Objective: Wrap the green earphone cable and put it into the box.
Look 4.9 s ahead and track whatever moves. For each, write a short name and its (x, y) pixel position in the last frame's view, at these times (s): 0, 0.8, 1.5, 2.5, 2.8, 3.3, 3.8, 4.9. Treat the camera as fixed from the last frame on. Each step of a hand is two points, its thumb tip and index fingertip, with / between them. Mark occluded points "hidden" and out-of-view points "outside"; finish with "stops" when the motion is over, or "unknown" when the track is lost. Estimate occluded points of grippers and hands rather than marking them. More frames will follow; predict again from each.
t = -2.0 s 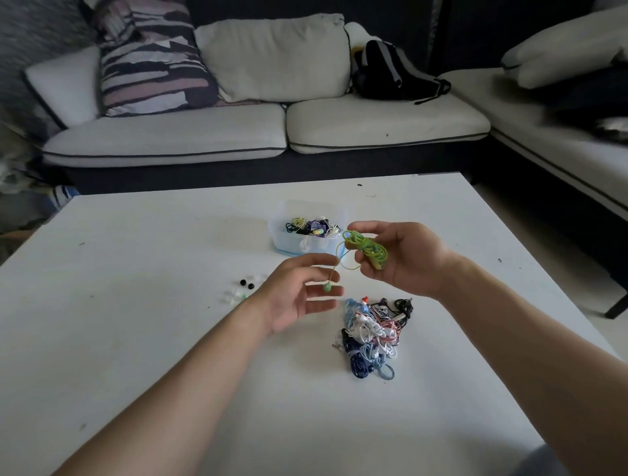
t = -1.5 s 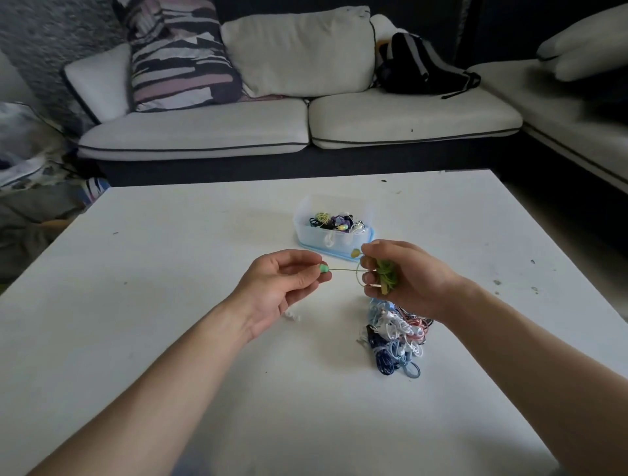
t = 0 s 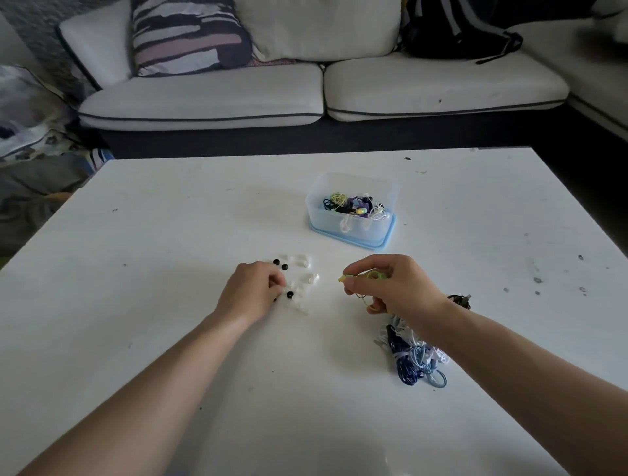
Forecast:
green earphones: (374, 280) (377, 269) (381, 269) (381, 272) (383, 272) (383, 271) (388, 275) (371, 285)
green ear tip: hidden (321, 255) (330, 259) (336, 276) (336, 276) (336, 273) (344, 269) hidden
left hand: (277, 287)/(285, 288) (321, 265)/(323, 246) (322, 262)/(331, 251) (335, 281)/(336, 267) (334, 282)/(337, 266) (335, 279)/(337, 264) (330, 261)/(329, 258) (328, 271)/(332, 262)
right hand: (342, 280)/(344, 275) (340, 260)/(338, 259) (342, 259)/(342, 259) (344, 275)/(342, 276) (347, 275)/(343, 275) (346, 271)/(344, 274) (349, 274)/(343, 270) (337, 272)/(348, 265)

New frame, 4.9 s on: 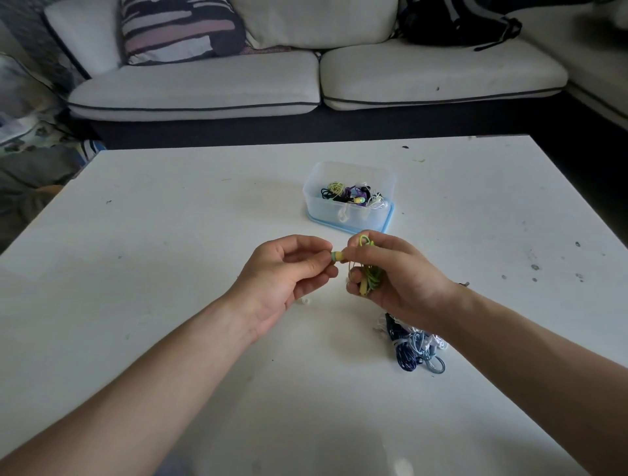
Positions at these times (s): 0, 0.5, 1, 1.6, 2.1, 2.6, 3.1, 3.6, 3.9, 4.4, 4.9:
green earphones: (370, 272) (376, 270) (379, 275) (378, 265) (379, 266) (380, 265) (382, 263) (380, 256) (382, 256) (384, 259) (385, 261)
green ear tip: hidden hidden hidden (348, 287) (352, 287) (357, 286) (353, 284) (364, 282) (359, 283) (356, 285) (355, 287)
green ear tip: hidden (273, 268) (293, 260) (326, 246) (333, 249) (332, 257) stops
left hand: (326, 259)/(330, 249) (266, 252)/(269, 250) (269, 270)/(279, 274) (329, 257)/(328, 241) (325, 258)/(332, 243) (328, 264)/(329, 250) stops
right hand: (335, 260)/(346, 252) (346, 253)/(341, 257) (349, 261)/(345, 264) (343, 251)/(339, 250) (345, 249)/(339, 250) (343, 257)/(338, 259) (344, 256)/(339, 258) (345, 253)/(342, 256) (347, 253)/(342, 257) (347, 256)/(342, 261) (347, 258)/(342, 259)

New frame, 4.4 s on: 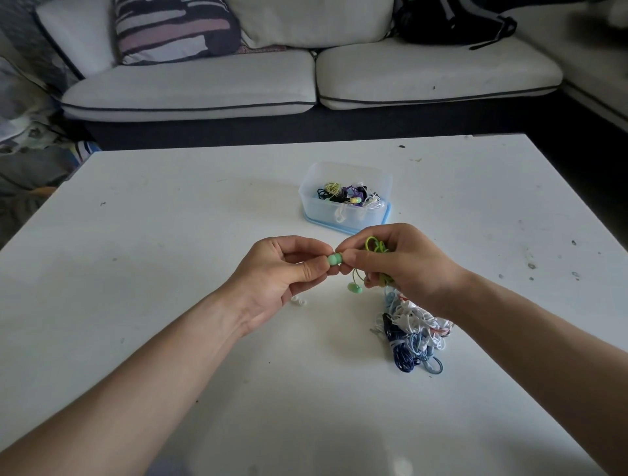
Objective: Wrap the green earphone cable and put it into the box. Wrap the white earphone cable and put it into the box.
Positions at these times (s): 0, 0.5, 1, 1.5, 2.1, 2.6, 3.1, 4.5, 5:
green earphones: (380, 260) (381, 263) (379, 262) (385, 271) (365, 196) (342, 183) (330, 202) stops
green ear tip: (333, 259) (332, 258) (334, 262) (343, 236) (330, 176) hidden hidden hidden hidden
white earphones: hidden hidden hidden hidden hidden hidden hidden (365, 260) (362, 281)
left hand: (328, 267)/(330, 254) (327, 267)/(328, 252) (328, 269)/(330, 255) (314, 227)/(334, 241) (336, 202)/(334, 195) (330, 184)/(320, 173) (354, 211)/(360, 214) (345, 237)/(370, 249) (356, 266)/(364, 261)
right hand: (343, 257)/(338, 262) (343, 260)/(338, 261) (341, 261)/(336, 263) (350, 238)/(341, 242) (337, 179)/(336, 178) (323, 154)/(330, 175) (383, 189)/(375, 202) (385, 260)/(384, 242) (357, 253)/(355, 255)

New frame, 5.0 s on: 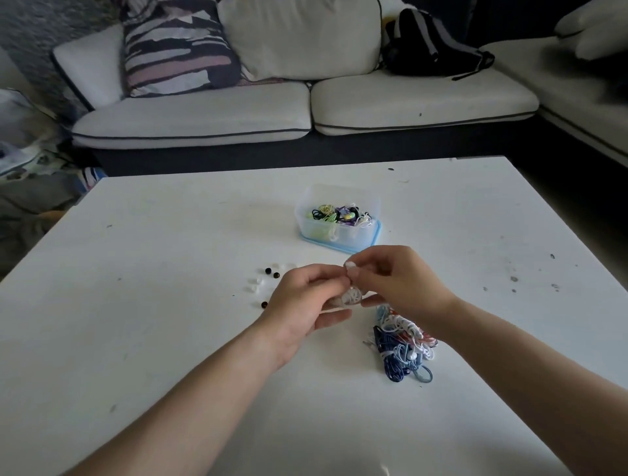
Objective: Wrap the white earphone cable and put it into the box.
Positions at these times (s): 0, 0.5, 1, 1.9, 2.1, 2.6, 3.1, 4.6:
white earphones: (351, 293) (373, 284) (381, 299) (367, 304) (361, 306) (363, 300) (361, 300) (354, 303)
white ear tip: hidden hidden hidden (331, 276) (342, 273) (341, 269) (344, 271) (344, 283)
left hand: (345, 280)/(352, 276) (274, 283)/(281, 281) (284, 305)/(291, 304) (327, 275)/(331, 273) (340, 281)/(337, 271) (337, 280)/(342, 264) (338, 276)/(344, 266) (344, 291)/(346, 278)
right hand: (346, 268)/(344, 270) (368, 258)/(367, 257) (363, 280)/(359, 273) (352, 278)/(350, 276) (349, 278)/(348, 274) (350, 278)/(353, 271) (352, 276)/(354, 272) (353, 287)/(348, 284)

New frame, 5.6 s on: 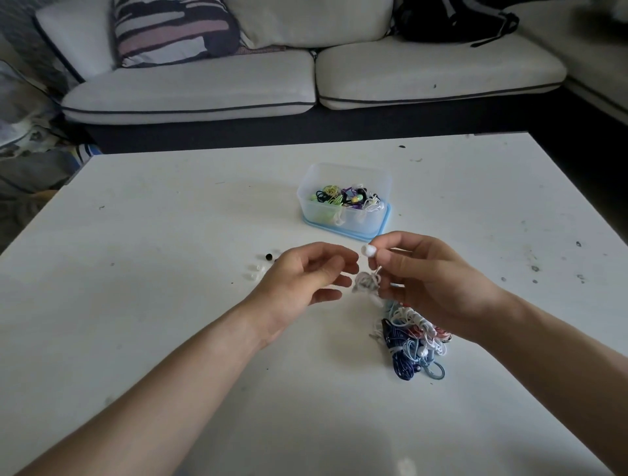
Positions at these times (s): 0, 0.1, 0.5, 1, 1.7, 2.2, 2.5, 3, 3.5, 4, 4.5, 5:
white earphones: (367, 282) (366, 277) (360, 270) (364, 285) (358, 297) (370, 297) (368, 295) (361, 295) (366, 292) (362, 296) stops
white ear tip: (368, 250) (371, 246) (377, 236) hidden hidden hidden hidden hidden hidden hidden hidden hidden
white ear tip: hidden hidden hidden hidden hidden hidden hidden (344, 266) (346, 267) (349, 276) stops
left hand: (344, 260)/(358, 258) (347, 273)/(367, 269) (367, 292)/(377, 271) (347, 275)/(333, 255) (350, 273)/(352, 261) (300, 304)/(309, 301) (316, 295)/(320, 295) (345, 279)/(347, 259) (341, 273)/(348, 260) (349, 282)/(347, 267) (351, 285)/(352, 271) (349, 287)/(347, 271)
right hand: (372, 259)/(368, 257) (378, 256)/(370, 254) (383, 246)/(380, 244) (372, 267)/(356, 260) (357, 272)/(360, 267) (365, 270)/(366, 270) (363, 274)/(361, 272) (361, 275)/(358, 271) (362, 272)/(357, 267) (361, 280)/(355, 273) stops

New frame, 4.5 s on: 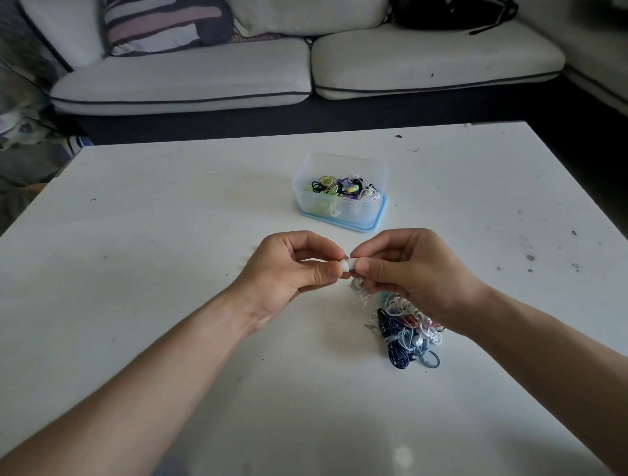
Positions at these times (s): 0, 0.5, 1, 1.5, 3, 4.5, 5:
white earphones: (358, 287) (357, 288) (363, 273) (349, 240) (340, 180) stops
white ear tip: (344, 265) (346, 265) (352, 243) hidden hidden hidden hidden
white earphones: hidden hidden hidden hidden (411, 307) (373, 258) (367, 270)
left hand: (346, 274)/(346, 259) (344, 276)/(342, 260) (362, 279)/(350, 237) (347, 252)/(343, 236) (403, 319)/(427, 298) (339, 279)/(337, 268) (335, 274)/(332, 264)
right hand: (356, 270)/(352, 265) (357, 271)/(351, 266) (362, 252)/(358, 251) (363, 222)/(353, 218) (414, 331)/(428, 310) (369, 287)/(359, 257) (338, 273)/(325, 255)

